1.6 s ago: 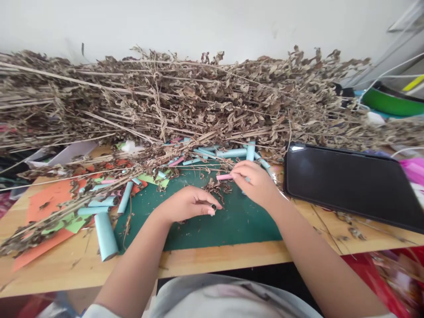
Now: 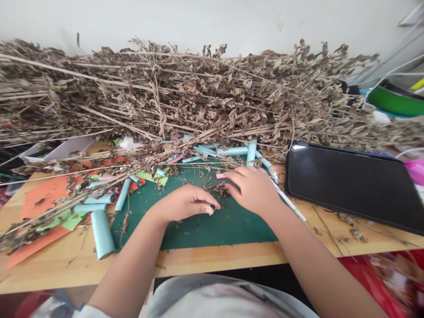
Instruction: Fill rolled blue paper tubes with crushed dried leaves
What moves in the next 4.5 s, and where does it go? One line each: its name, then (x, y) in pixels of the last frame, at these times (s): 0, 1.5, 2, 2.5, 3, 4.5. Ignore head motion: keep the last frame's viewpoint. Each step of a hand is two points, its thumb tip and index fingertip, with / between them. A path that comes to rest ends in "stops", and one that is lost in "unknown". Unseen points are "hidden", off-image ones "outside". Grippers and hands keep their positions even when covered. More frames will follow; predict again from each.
small rolled blue paper tube: (212, 208) (214, 189) (217, 202) (216, 211) stops
left hand: (214, 211)/(220, 208) (208, 177)/(210, 177) (217, 186)/(216, 193) (222, 225)/(223, 209) (218, 215)/(216, 210) (221, 215)/(218, 213)
right hand: (229, 183)/(224, 176) (223, 200)/(217, 196) (221, 204)/(214, 201) (213, 217)/(214, 215) (213, 213)/(215, 212) (219, 203)/(216, 202)

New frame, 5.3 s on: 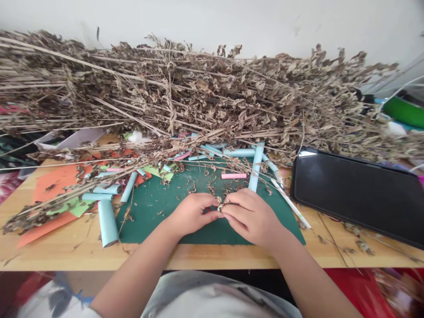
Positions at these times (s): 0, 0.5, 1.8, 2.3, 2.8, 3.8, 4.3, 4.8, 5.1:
right hand: (228, 213)/(223, 215) (227, 214)/(224, 215) (235, 210)/(229, 206) (221, 212)/(216, 216) (226, 210)/(224, 214) stops

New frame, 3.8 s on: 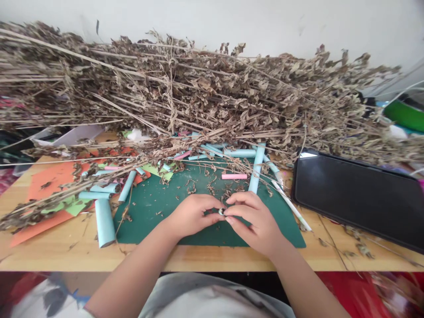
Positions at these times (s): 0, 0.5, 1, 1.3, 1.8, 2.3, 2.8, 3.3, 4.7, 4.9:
right hand: (229, 216)/(224, 216) (228, 216)/(224, 216) (230, 214)/(225, 216) (226, 217)/(224, 216) (224, 228)/(225, 226) (222, 226)/(220, 230) (232, 212)/(226, 216) (236, 222)/(227, 213) (240, 195)/(242, 186) (239, 200)/(236, 199)

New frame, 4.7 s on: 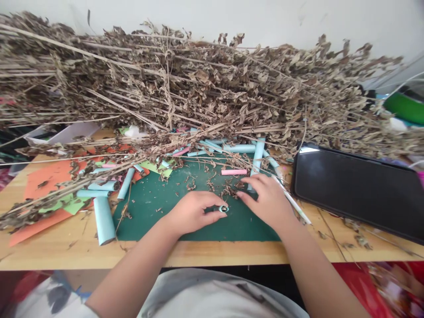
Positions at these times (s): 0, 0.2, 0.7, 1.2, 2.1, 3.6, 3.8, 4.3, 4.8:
dried leaf fragment: (235, 193) (236, 194) (237, 202) (225, 208) (225, 209) hidden hidden hidden hidden
right hand: (240, 190)/(242, 181) (240, 196)/(237, 194) (241, 199)/(240, 199) (230, 210)/(227, 213) (228, 213)/(222, 204) (226, 213)/(224, 212) (235, 214)/(229, 210) (283, 211)/(279, 212) (291, 224)/(289, 230)

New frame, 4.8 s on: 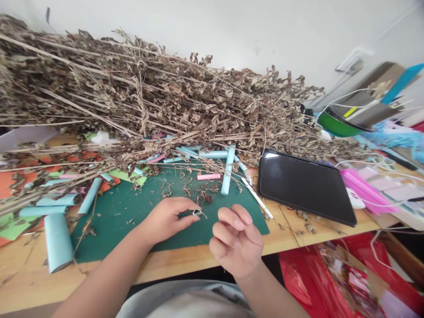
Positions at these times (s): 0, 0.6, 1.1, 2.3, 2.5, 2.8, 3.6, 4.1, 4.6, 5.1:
small rolled blue paper tube: (197, 213) (197, 213) (196, 213) (181, 239) (181, 238) (181, 236) (183, 237) (184, 237) (187, 232) (192, 227)
left hand: (199, 218)/(200, 212) (199, 217)/(201, 212) (198, 217)/(202, 212) (206, 251)/(208, 240) (206, 247)/(206, 241) (206, 240)/(207, 236) (205, 242)/(205, 238) (202, 240)/(204, 238) (205, 238)/(203, 232) (205, 236)/(207, 241)
right hand: (248, 219)/(248, 225) (258, 226)/(248, 235) (253, 236)/(243, 247) (209, 241)/(200, 249) (209, 237)/(201, 246) (209, 235)/(201, 241) (215, 231)/(202, 241) (215, 229)/(201, 240) (214, 228)/(199, 236) (204, 241)/(205, 242)

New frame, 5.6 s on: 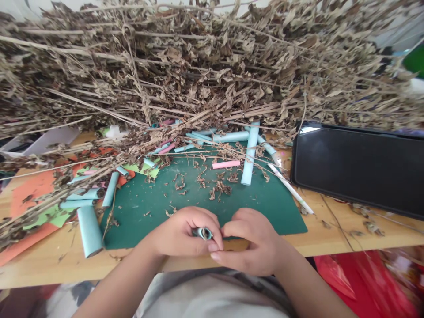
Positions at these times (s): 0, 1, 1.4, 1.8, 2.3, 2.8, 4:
small rolled blue paper tube: (203, 233) (204, 237) (204, 237) (205, 230) (204, 219) (194, 222) (208, 216)
left hand: (221, 248)/(220, 254) (219, 251)/(219, 259) (217, 247)/(215, 256) (215, 238)/(217, 244) (221, 231)/(219, 223) (209, 222)/(196, 236) (225, 220)/(209, 228)
right hand: (217, 251)/(222, 244) (215, 257)/(219, 249) (215, 258)/(219, 244) (214, 250)/(219, 231) (237, 233)/(229, 222) (292, 176)/(291, 171) (284, 183)/(283, 171)

